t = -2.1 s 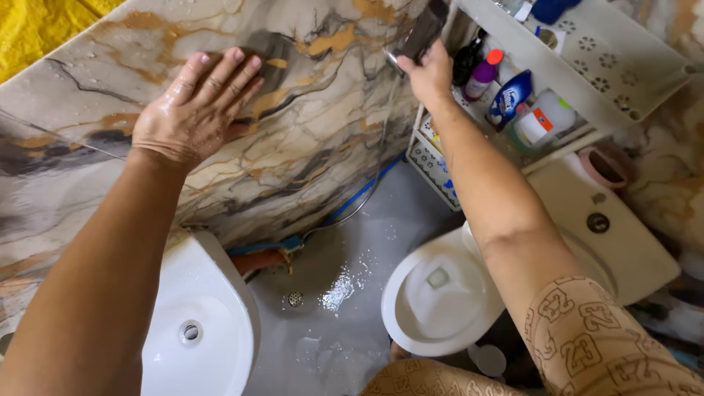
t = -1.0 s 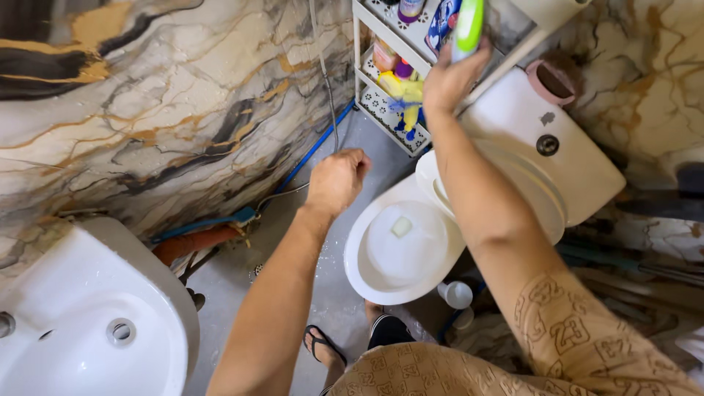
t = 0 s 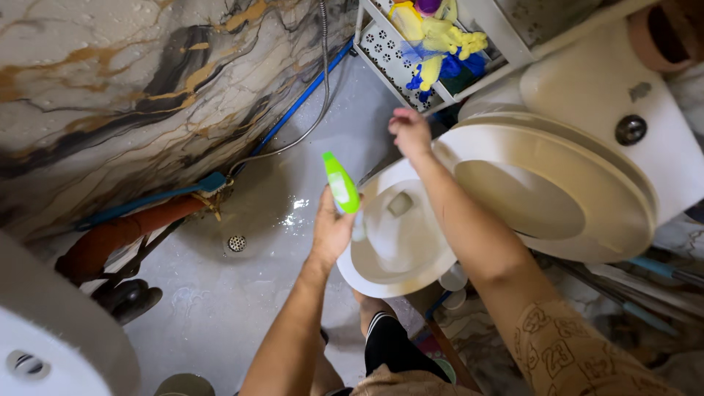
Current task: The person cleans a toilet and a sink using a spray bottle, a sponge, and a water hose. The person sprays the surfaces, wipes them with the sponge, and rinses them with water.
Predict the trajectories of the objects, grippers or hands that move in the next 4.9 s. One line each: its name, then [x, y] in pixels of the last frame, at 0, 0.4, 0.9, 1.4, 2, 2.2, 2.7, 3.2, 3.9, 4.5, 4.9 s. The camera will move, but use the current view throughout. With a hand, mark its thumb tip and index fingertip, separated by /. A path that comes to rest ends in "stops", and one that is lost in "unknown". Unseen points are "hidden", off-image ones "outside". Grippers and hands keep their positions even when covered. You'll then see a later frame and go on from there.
spray bottle with green nozzle: [345, 194] [368, 183] [361, 183] [369, 180] [378, 180] [375, 182] [371, 197] [365, 240] [282, 356] outside outside
pink-handled scrubber with gray-green pad: hidden hidden hidden hidden hidden hidden [444, 45] [442, 55] [562, 148] [500, 234] [372, 291]
cream toilet lid and seat: [539, 189] [539, 189] [539, 189] [539, 189] [539, 189] [539, 189] [539, 189] [539, 189] [517, 214] [468, 227] [424, 266]
left hand: [360, 201]/[348, 188] [383, 191]/[364, 165] [371, 194]/[354, 167] [377, 194]/[358, 159] [386, 197]/[372, 159] [381, 195]/[368, 159] [384, 207]/[367, 173] [384, 250]/[370, 221] [304, 368]/[276, 313] outside outside
right hand: [393, 126]/[396, 113] [395, 105]/[402, 84] [431, 87]/[444, 74] [412, 80]/[417, 70] [434, 62]/[438, 60] [430, 66]/[428, 53] [455, 46]/[462, 37] [441, 62]/[438, 55] [597, 183]/[609, 171] [487, 293]/[499, 299] [358, 357]/[372, 356]

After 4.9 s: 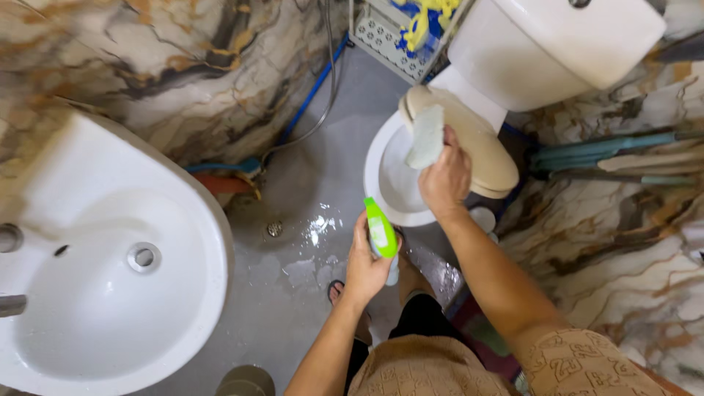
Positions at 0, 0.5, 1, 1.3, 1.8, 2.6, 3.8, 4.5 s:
spray bottle with green nozzle: [382, 235] [387, 241] [409, 233] [416, 218] [429, 139] [427, 124] [428, 72] [342, 179]
round yellow sponge: outside outside outside outside hidden hidden outside [370, 41]
pink-handled scrubber with gray-green pad: [427, 136] [385, 183] [444, 171] [443, 155] [457, 132] stops
cream toilet lid and seat: [462, 141] [444, 154] [428, 143] stops
left hand: [399, 241]/[371, 209] [404, 249]/[376, 215] [425, 242]/[400, 207] [431, 227]/[403, 191] [442, 139]/[419, 109] [440, 119]/[419, 102] [436, 78]/[415, 53] [371, 167]/[329, 148]
right hand: [434, 156]/[445, 141] [400, 191]/[401, 177] [447, 173]/[455, 170] [454, 166]/[460, 145] [429, 132]/[429, 130] [441, 106]/[443, 100] outside [395, 42]/[387, 28]

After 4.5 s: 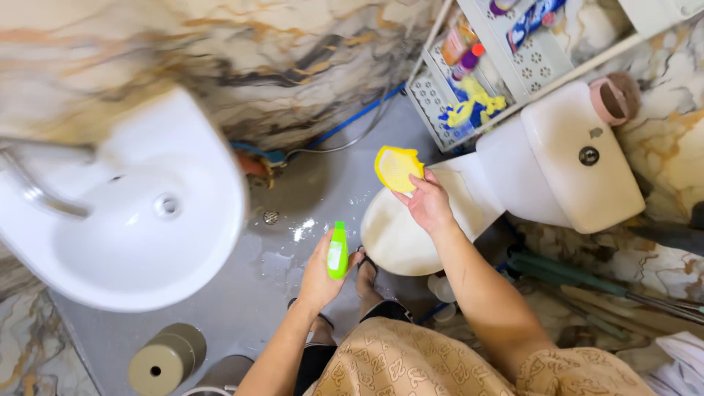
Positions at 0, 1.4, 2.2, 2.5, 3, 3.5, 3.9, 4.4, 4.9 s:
spray bottle with green nozzle: [337, 255] outside [97, 345] [118, 301] [121, 287] [57, 337] [75, 363] [108, 328] [167, 266]
round yellow sponge: [398, 168] outside [9, 247] outside outside outside outside outside [39, 313]
left hand: [359, 258]/[338, 230] outside/[109, 385] [119, 331]/[95, 311] [132, 281]/[123, 284] [105, 237]/[113, 251] [40, 294]/[33, 301] [76, 323]/[79, 321] [122, 329]/[112, 319] [178, 278]/[163, 265]
right hand: [414, 177]/[414, 165] [236, 251]/[231, 247] [201, 172]/[211, 155] [209, 184]/[198, 169] [192, 223]/[201, 188] [197, 231]/[207, 182] [198, 252]/[199, 228] [224, 234]/[233, 224] [262, 211]/[267, 207]

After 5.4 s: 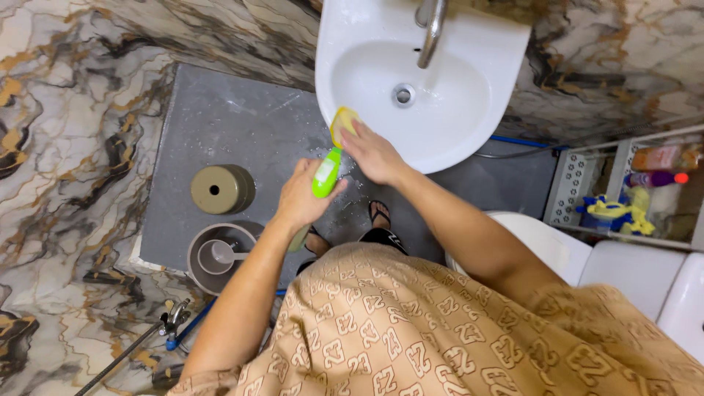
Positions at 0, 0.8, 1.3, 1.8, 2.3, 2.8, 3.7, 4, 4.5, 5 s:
spray bottle with green nozzle: [320, 187] [308, 185] [307, 182] [322, 176] [382, 165] [413, 164] [412, 171] [352, 185] [336, 186] [344, 187]
round yellow sponge: [345, 128] [335, 47] [390, 46] [419, 25] [419, 57] [451, 88] [445, 120] [438, 91] [366, 79] [369, 94]
left hand: [343, 183]/[326, 164] [333, 182]/[316, 164] [331, 180]/[315, 160] [348, 176]/[333, 155] [407, 166]/[388, 147] [442, 162]/[420, 145] [434, 176]/[414, 156] [375, 186]/[355, 169] [356, 187]/[338, 169] [364, 183]/[347, 166]
right hand: [346, 144]/[342, 128] [330, 81]/[323, 56] [368, 75]/[377, 49] [404, 59]/[413, 49] [407, 74]/[408, 56] [444, 102]/[456, 79] [427, 140]/[426, 142] [425, 107]/[426, 91] [367, 96]/[360, 76] [362, 106]/[368, 98]

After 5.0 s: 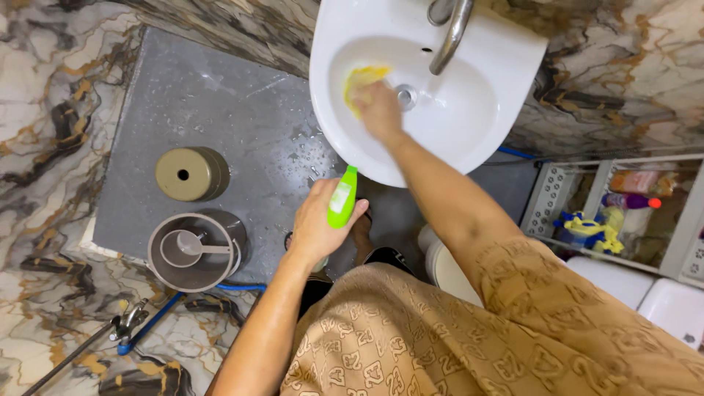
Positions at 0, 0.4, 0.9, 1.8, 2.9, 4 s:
spray bottle with green nozzle: [340, 205] [327, 201] [306, 208] [294, 207] [334, 210] [341, 220]
round yellow sponge: [365, 88] [359, 89] [357, 122] [369, 96] [368, 139] [428, 58]
left hand: [364, 202]/[344, 179] [349, 200]/[328, 180] [329, 203]/[310, 186] [311, 214]/[296, 190] [358, 212]/[340, 188] [369, 213]/[348, 198]
right hand: [356, 101]/[364, 91] [356, 97]/[353, 91] [362, 123]/[362, 118] [379, 112]/[388, 99] [367, 159]/[370, 134] [412, 91]/[422, 54]

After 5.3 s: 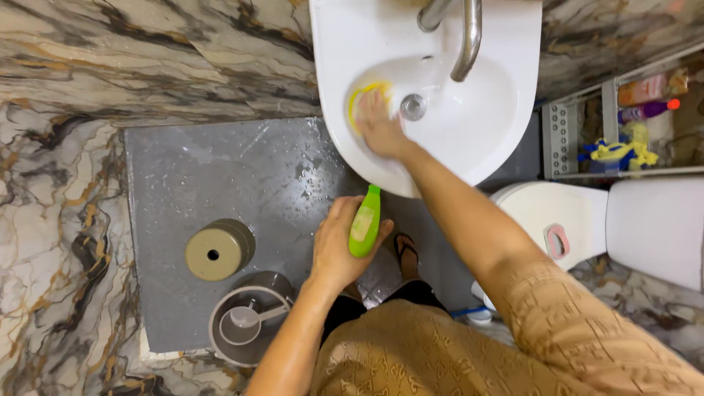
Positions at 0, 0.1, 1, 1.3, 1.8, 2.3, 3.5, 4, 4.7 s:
spray bottle with green nozzle: [364, 227] [357, 234] [333, 260] [335, 273] [333, 272] [341, 273] [364, 268] [372, 270] [378, 263]
round yellow sponge: [370, 107] [387, 104] [378, 26] [445, 60] [469, 13] [436, 26] [466, 6] [461, 73] [478, 132]
left hand: [389, 226]/[365, 199] [382, 233]/[360, 206] [360, 254]/[337, 232] [364, 268]/[342, 242] [364, 266]/[341, 243] [373, 268]/[353, 240] [397, 266]/[372, 241] [405, 260]/[379, 231] [412, 256]/[385, 225]
right hand: [355, 130]/[354, 108] [366, 115]/[386, 94] [347, 54]/[364, 18] [438, 85]/[445, 56] outside [407, 84]/[411, 70] [484, 2]/outside [476, 89]/[475, 79] [469, 137]/[474, 119]

